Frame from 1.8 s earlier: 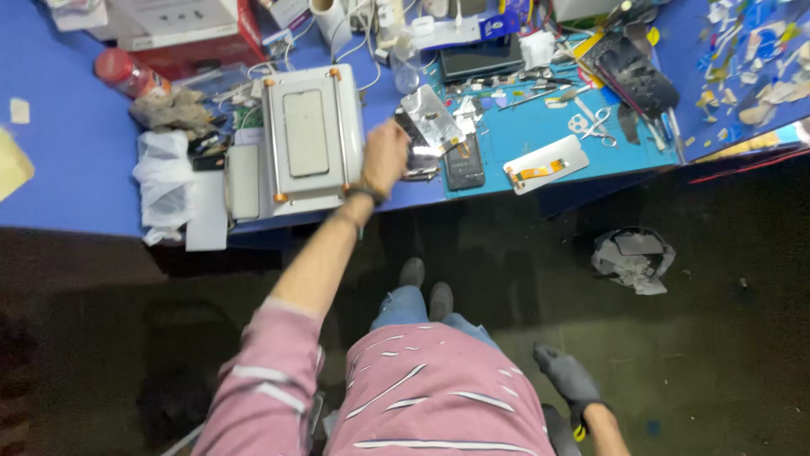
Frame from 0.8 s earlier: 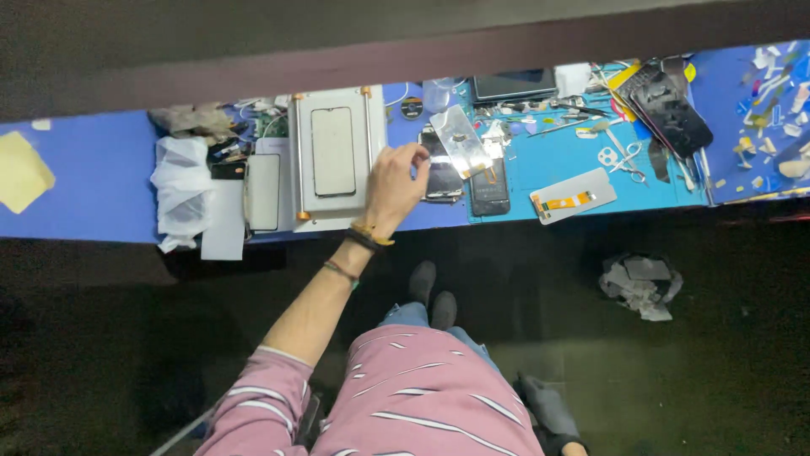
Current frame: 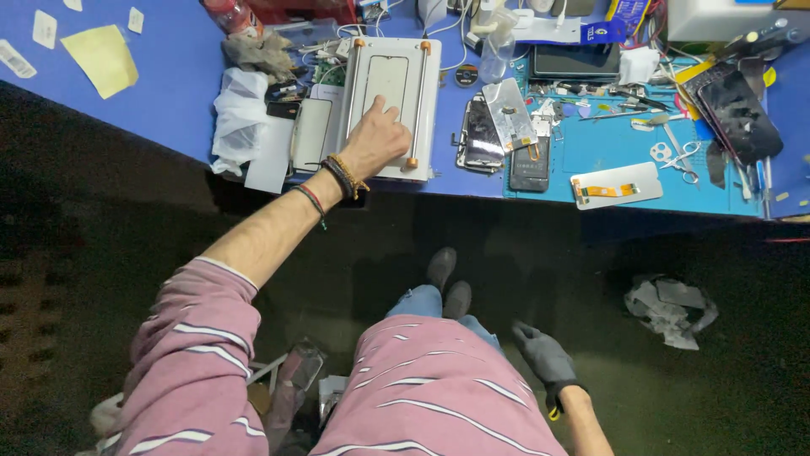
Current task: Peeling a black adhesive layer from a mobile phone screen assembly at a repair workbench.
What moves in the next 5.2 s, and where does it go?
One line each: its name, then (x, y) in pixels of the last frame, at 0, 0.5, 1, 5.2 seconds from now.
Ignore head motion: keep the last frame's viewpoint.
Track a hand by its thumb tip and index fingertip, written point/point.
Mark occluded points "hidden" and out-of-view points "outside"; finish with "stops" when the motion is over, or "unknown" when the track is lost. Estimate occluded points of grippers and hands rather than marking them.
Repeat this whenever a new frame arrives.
clear phone glass panel with black border: (386, 94) (377, 96) (393, 162) hidden
left hand: (391, 139)/(388, 144) (386, 115)/(388, 122) (393, 236)/(405, 235) (423, 255)/(410, 243)
right hand: (513, 329)/(513, 324) (471, 272)/(469, 262) (409, 140)/(390, 120) (604, 268)/(613, 283)

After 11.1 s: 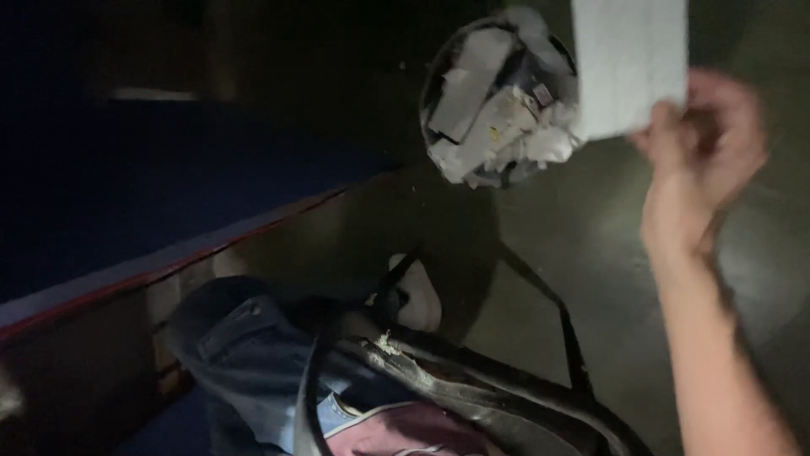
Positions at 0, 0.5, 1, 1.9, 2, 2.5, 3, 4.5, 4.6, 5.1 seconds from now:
white rectangular sheet: (630, 63) (473, 115) hidden hidden hidden hidden hidden hidden hidden hidden
right hand: (662, 106)/(686, 87) (521, 244)/(517, 235) outside outside outside outside outside outside outside outside

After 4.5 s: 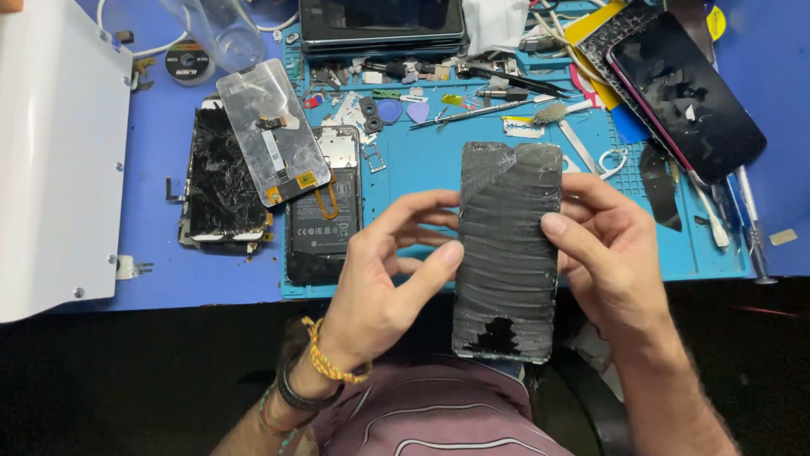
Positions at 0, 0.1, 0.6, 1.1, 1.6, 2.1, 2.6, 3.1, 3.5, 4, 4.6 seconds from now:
phone screen assembly with black adhesive layer and silver back: (508, 251) (502, 264) (495, 266) (481, 240) (507, 188) (537, 155) (498, 166) (496, 186) (490, 180) (499, 178) (497, 189)
left hand: (457, 251)/(461, 203) (459, 228)/(458, 183) (468, 201)/(465, 197) (436, 183)/(441, 178) (480, 169)/(472, 127) (457, 222)/(465, 221) (487, 194)/(476, 170) (478, 210)/(470, 174) (491, 170)/(466, 108) (494, 175)/(474, 102) (488, 142)/(487, 114)
right hand: (549, 223)/(539, 185) (536, 235)/(525, 198) (524, 216)/(530, 208) (548, 167)/(519, 182) (556, 187)/(549, 187) (594, 141)/(585, 142) (550, 168)/(542, 165) (522, 207)/(533, 180) (522, 203)/(534, 174) (520, 217)/(544, 191) (569, 189)/(550, 147)

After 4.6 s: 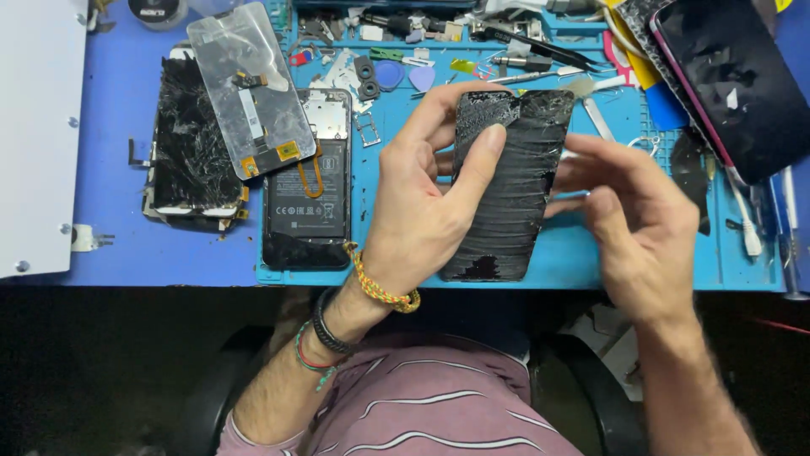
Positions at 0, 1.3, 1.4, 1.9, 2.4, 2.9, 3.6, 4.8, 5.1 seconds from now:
left hand: (500, 134)/(501, 99) (490, 126)/(493, 98) (493, 128)/(496, 95) (507, 95)/(511, 95) (512, 100)/(521, 97) (512, 102)/(520, 101) (508, 105)/(515, 105) stops
right hand: (591, 197)/(572, 142) (572, 103)/(549, 95) (542, 99)/(545, 104) (542, 115)/(548, 114) (549, 107)/(544, 120) (569, 113)/(543, 108) (544, 106)/(537, 110) (566, 111)/(539, 103) (567, 104)/(541, 103)

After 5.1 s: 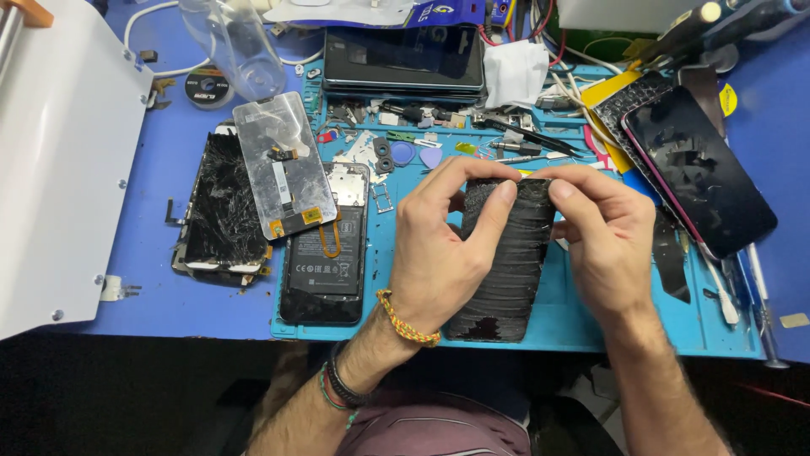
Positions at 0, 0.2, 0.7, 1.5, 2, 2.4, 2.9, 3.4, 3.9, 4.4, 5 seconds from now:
left hand: (506, 187)/(517, 185) (509, 188)/(516, 186) (504, 187)/(513, 183) (504, 187)/(511, 184) (469, 174)/(511, 179) (485, 177)/(510, 177) (482, 177)/(506, 177) (483, 179)/(480, 206) stops
right hand: (558, 184)/(536, 181) (539, 173)/(536, 194) (551, 180)/(533, 183) (550, 179)/(537, 184) (551, 179)/(531, 181) (548, 177)/(541, 197) (551, 179)/(545, 199) (554, 177)/(544, 189) (561, 190)/(548, 186) (582, 190)/(557, 188) (557, 190)/(545, 184)

